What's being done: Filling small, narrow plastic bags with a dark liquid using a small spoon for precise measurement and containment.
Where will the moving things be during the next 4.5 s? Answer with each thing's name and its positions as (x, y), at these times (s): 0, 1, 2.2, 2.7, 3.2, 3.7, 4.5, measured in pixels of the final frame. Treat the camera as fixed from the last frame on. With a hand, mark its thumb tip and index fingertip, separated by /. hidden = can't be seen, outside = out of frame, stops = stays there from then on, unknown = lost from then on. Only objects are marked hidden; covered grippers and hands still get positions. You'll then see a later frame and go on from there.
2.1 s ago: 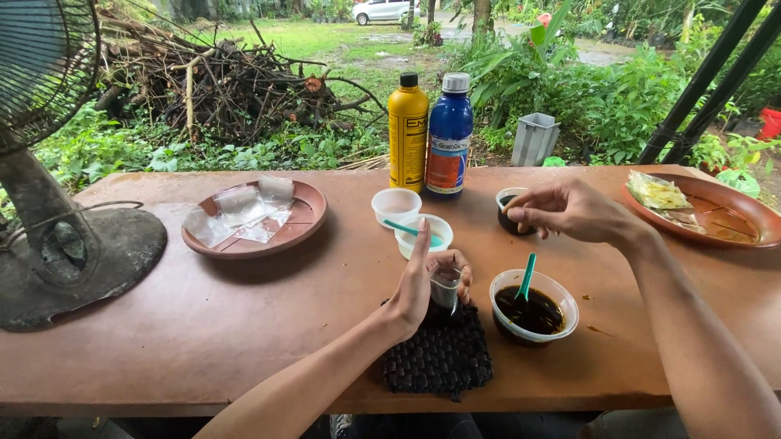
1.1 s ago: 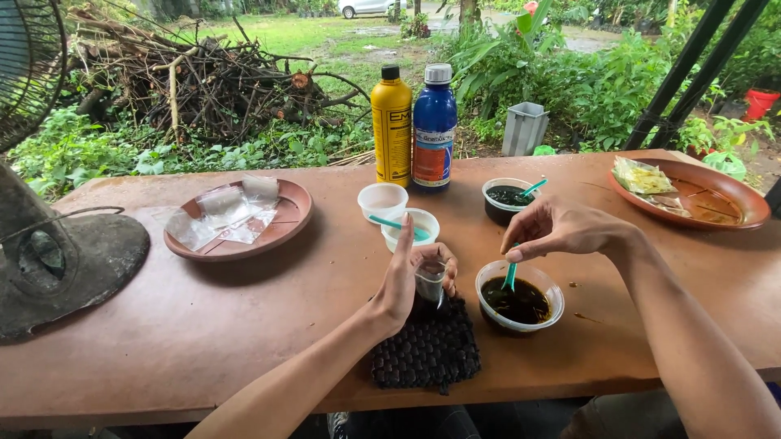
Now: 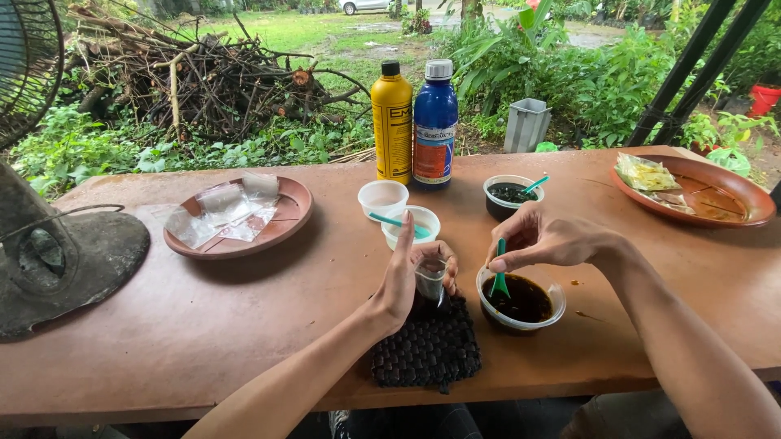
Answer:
green plastic soup spoon: (500, 276) (505, 265) (503, 263) (503, 262) (511, 260) (510, 259) (510, 267)
right hand: (493, 271)/(490, 270) (499, 228)/(503, 241) (497, 229)/(503, 242) (505, 222)/(509, 234) (510, 215)/(515, 229) (503, 219)/(506, 235) (493, 234)/(500, 249)

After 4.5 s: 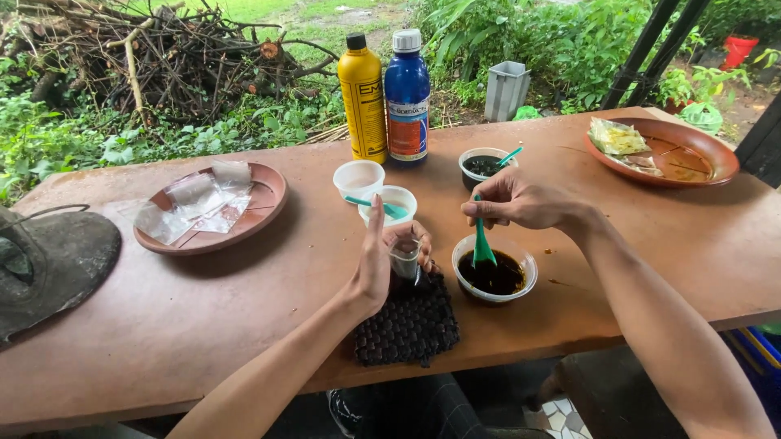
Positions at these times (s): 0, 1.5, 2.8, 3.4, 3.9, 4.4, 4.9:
green plastic soup spoon: (482, 241) (445, 204) (480, 236) (481, 244) (485, 232) (474, 211) (415, 224)
right hand: (466, 209)/(474, 223) (451, 156)/(459, 179) (466, 192)/(472, 209) (460, 206)/(469, 223) (462, 185)/(469, 207) (465, 167)/(471, 188) (423, 170)/(432, 196)

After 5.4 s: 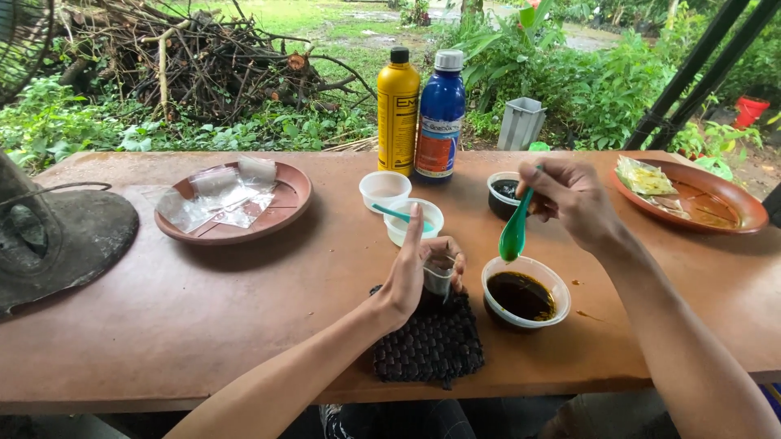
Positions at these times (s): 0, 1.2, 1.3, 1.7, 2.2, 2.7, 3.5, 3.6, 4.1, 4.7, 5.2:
green plastic soup spoon: (515, 229) (510, 268) (512, 263) (514, 258) (516, 241) (481, 232) (502, 222) (515, 233) (519, 268) (528, 248) (530, 266)
right hand: (524, 163)/(519, 188) (489, 220)/(496, 242) (492, 213)/(498, 236) (497, 202)/(500, 225) (505, 192)/(506, 212) (488, 186)/(498, 209) (522, 164)/(516, 193) (522, 172)/(521, 198) (497, 226)/(505, 242) (513, 203)/(517, 222) (501, 219)/(512, 240)

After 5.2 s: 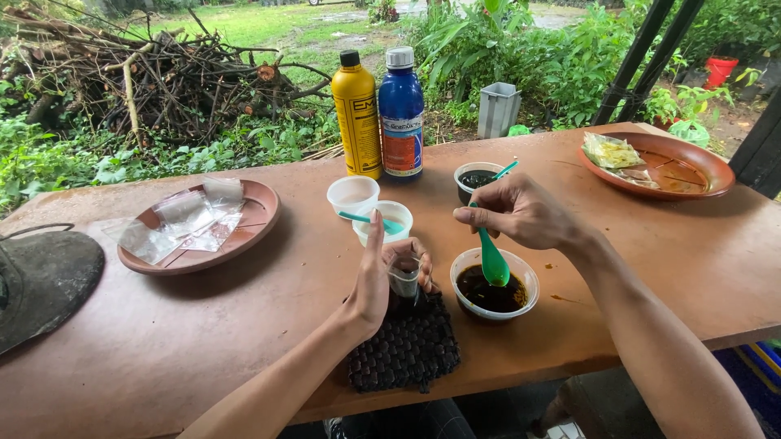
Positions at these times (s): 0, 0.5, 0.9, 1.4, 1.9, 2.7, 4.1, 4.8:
green plastic soup spoon: (492, 257) (478, 261) (481, 248) (477, 259) (482, 265) (485, 239) (475, 221) (414, 240)
right hand: (459, 214)/(472, 233) (454, 217)/(464, 236) (458, 198)/(465, 222) (455, 210)/(461, 231) (454, 223)/(465, 244) (465, 194)/(469, 214) (468, 179)/(471, 195) (421, 182)/(431, 216)

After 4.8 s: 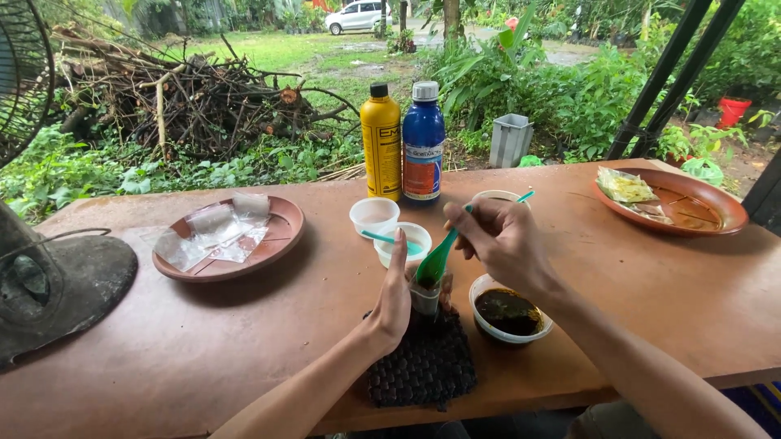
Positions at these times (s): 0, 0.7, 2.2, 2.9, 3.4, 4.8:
green plastic soup spoon: (436, 260) (502, 257) (501, 279) (498, 270) (463, 244) (499, 274)
left hand: (405, 223)/(452, 281) (395, 235)/(450, 289) stops
right hand: (445, 206)/(452, 238) (497, 200)/(502, 227) (479, 238)/(487, 256) (477, 225)/(482, 247) (467, 198)/(475, 220) (482, 225)/(488, 245)

